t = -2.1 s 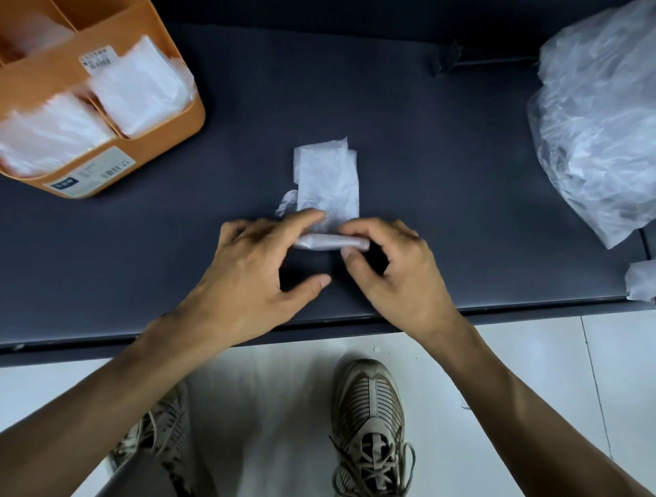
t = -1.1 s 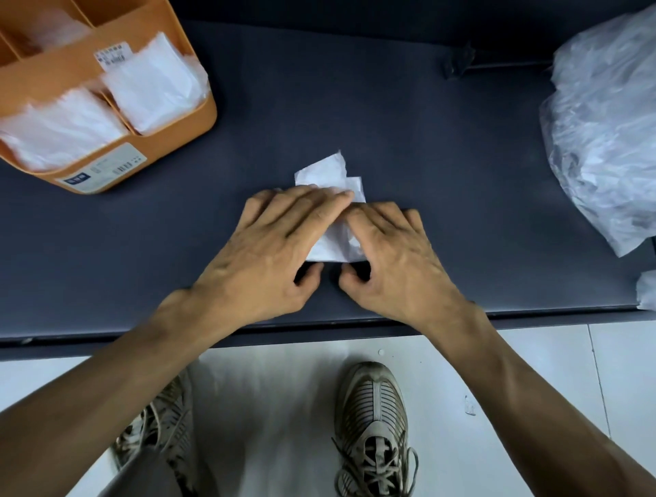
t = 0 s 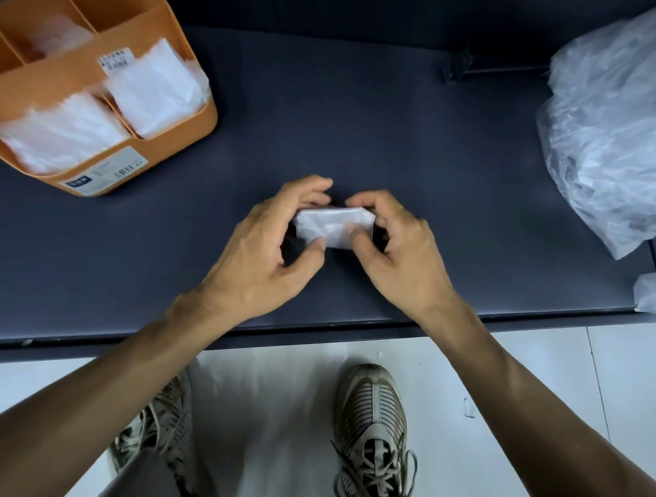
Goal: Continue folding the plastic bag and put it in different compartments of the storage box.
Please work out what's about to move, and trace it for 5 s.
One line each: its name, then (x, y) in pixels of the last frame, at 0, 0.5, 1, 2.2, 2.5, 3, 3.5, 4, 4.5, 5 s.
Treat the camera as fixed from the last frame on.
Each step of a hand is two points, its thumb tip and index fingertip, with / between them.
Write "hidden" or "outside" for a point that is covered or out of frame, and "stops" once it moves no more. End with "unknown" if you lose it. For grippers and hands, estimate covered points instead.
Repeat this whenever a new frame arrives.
orange storage box: (101, 92) (101, 92) (65, 69) (249, 164) (248, 176) (243, 165) (37, 55) (83, 75) stops
translucent plastic bag: (334, 226) (336, 214) (321, 216) (254, 98) (265, 137) (240, 132) (26, 30) hidden hidden hidden
translucent plastic bag: hidden hidden hidden hidden hidden hidden hidden hidden (577, 190) (384, 174)
left hand: (324, 238)/(324, 183) (327, 218)/(327, 204) (132, 169)/(129, 132) (257, 147)/(247, 145) (250, 154)/(241, 156) (230, 152)/(216, 142) (110, 97)/(89, 58) (349, 238)/(352, 193) (353, 240)/(356, 196) (351, 235)/(351, 181)
right hand: (354, 229)/(349, 206) (346, 211)/(350, 193) (336, 204)/(339, 189) (272, 102)/(250, 87) (253, 131)/(240, 124) (278, 139)/(255, 119) (344, 181)/(326, 170) (541, 208)/(582, 159) (552, 207)/(542, 191) (366, 243)/(376, 203)

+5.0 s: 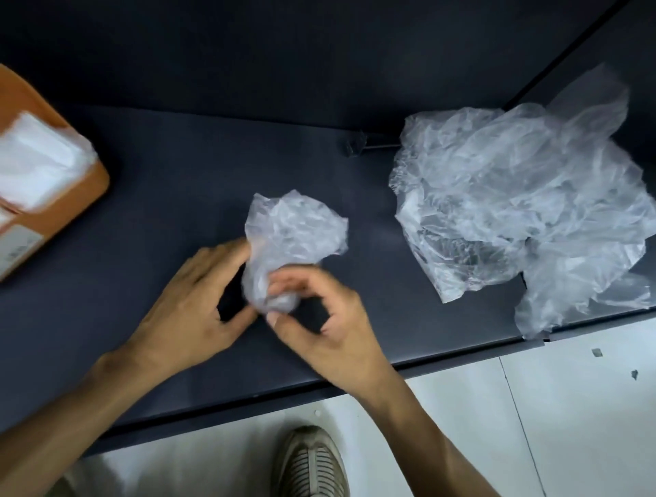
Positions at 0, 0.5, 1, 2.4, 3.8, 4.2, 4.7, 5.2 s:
translucent plastic bag: (290, 244) (265, 275) (266, 264) (275, 331) (302, 369) (263, 348) (246, 368) (270, 346)
left hand: (264, 303)/(262, 250) (239, 270)/(243, 271) (192, 281)/(216, 251) (207, 319)/(208, 298) (263, 388)/(280, 335) (214, 303)/(234, 297) (216, 303)/(216, 251) (211, 267)/(200, 230)
right hand: (277, 310)/(282, 273) (262, 322)/(267, 267) (300, 264)/(316, 238) (329, 269)/(326, 259) (351, 277)/(349, 266) (364, 268)/(368, 275) (362, 302)/(340, 289) (298, 245)/(294, 256)

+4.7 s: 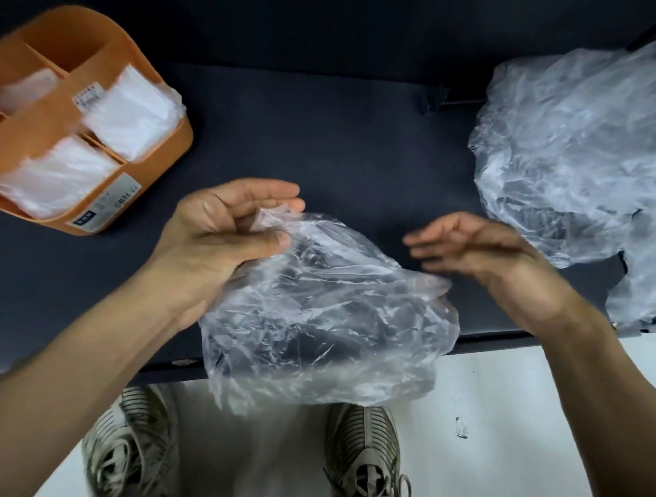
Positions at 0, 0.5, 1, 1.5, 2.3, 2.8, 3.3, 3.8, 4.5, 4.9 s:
translucent plastic bag: (328, 318) (346, 302) (389, 275) (388, 264) (375, 262) (385, 212) (378, 218) (358, 233) (342, 242) (337, 245)
left hand: (300, 254)/(302, 202) (299, 217)/(287, 181) (273, 253)/(272, 239) (187, 209)/(203, 204) (331, 303)/(328, 322) (227, 265)/(228, 283) (277, 278)/(269, 254) (283, 266)/(272, 229) (306, 338)/(300, 307) (258, 296)/(266, 297)
right hand: (443, 267)/(419, 251) (379, 203)/(375, 214) (425, 206)/(422, 210) (450, 201)/(447, 207) (455, 284)/(439, 303) (478, 258)/(476, 285) (443, 260)/(442, 259) (363, 311)/(378, 280) (373, 322)/(387, 271) (405, 311)/(402, 292)

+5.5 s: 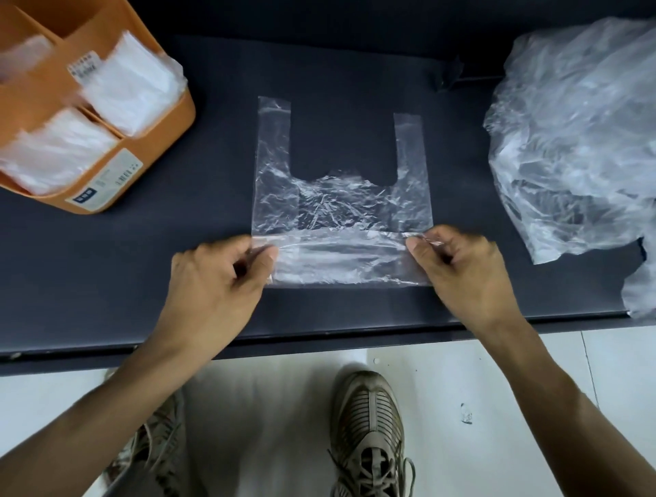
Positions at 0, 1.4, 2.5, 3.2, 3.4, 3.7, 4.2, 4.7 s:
translucent plastic bag: (342, 227) (339, 221) (338, 227) (334, 236) (342, 242) (341, 237) (336, 246) (357, 217)
left hand: (272, 247)/(251, 277) (265, 240)/(269, 234) (303, 272)/(297, 216) (271, 251)/(272, 221) (264, 240)/(271, 206) (265, 203)/(247, 176) (267, 225)/(255, 233) (284, 249)/(289, 251)
right hand: (409, 237)/(419, 255) (421, 266)/(412, 249) (356, 270)/(371, 215) (415, 252)/(400, 238) (429, 239)/(416, 231) (426, 223)/(434, 213) (412, 254)/(421, 251) (460, 210)/(430, 161)

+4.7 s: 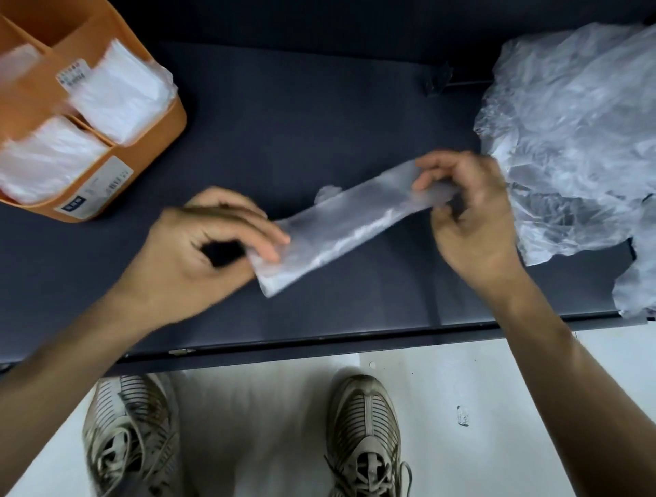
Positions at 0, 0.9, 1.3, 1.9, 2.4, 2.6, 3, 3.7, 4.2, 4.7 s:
orange storage box: (74, 106) (74, 106) (74, 106) (74, 106) (74, 106) (74, 106) (74, 106) (74, 106) (18, 84) (188, 146)
translucent plastic bag: (348, 222) (342, 222) (333, 211) (336, 220) (331, 226) (335, 225) (336, 238) (336, 234) (316, 243) (324, 183)
left hand: (276, 256)/(280, 258) (318, 275)/(319, 264) (317, 244)/(323, 248) (316, 264)/(320, 245) (312, 243)/(317, 225) (338, 264)/(326, 220) (330, 260)/(338, 228) (320, 226)/(319, 232) (119, 166)/(93, 131) (211, 234)/(227, 201)
right hand: (451, 214)/(420, 166) (358, 274)/(363, 294) (345, 286)/(345, 253) (349, 264)/(354, 233) (353, 271)/(346, 244) (355, 262)/(349, 247) (347, 271)/(349, 236) (353, 231)/(375, 201) (329, 250)/(332, 229) (346, 195)/(354, 188)

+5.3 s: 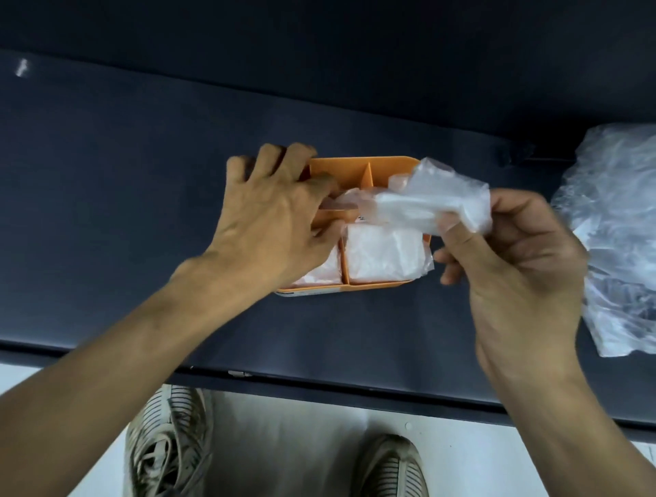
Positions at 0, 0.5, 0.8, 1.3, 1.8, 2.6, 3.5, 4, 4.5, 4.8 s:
orange storage box: (343, 223) (340, 235) (341, 232) (344, 231) (251, 168) (250, 157) stops
translucent plastic bag: (425, 201) (354, 190) (356, 191) (351, 191) (250, 127) stops
translucent plastic bag: hidden hidden hidden hidden hidden (596, 284) (442, 300) (420, 297) (406, 287) (433, 297)
left hand: (338, 224)/(318, 202) (347, 223)/(338, 215) (345, 223)/(338, 213) (343, 218)/(334, 212) (246, 166)/(215, 115) (411, 323)/(411, 280) (415, 333)/(416, 316) (351, 274)/(364, 239) (266, 268)/(300, 253) (288, 259)/(281, 253)
right hand: (443, 207)/(463, 204) (365, 198)/(354, 181) (372, 201)/(360, 179) (365, 204)/(358, 193) (407, 230)/(396, 223) (511, 319)/(510, 307) (576, 299)/(570, 290) (387, 411)/(395, 359) (484, 339)/(454, 332) (546, 297)/(515, 301)

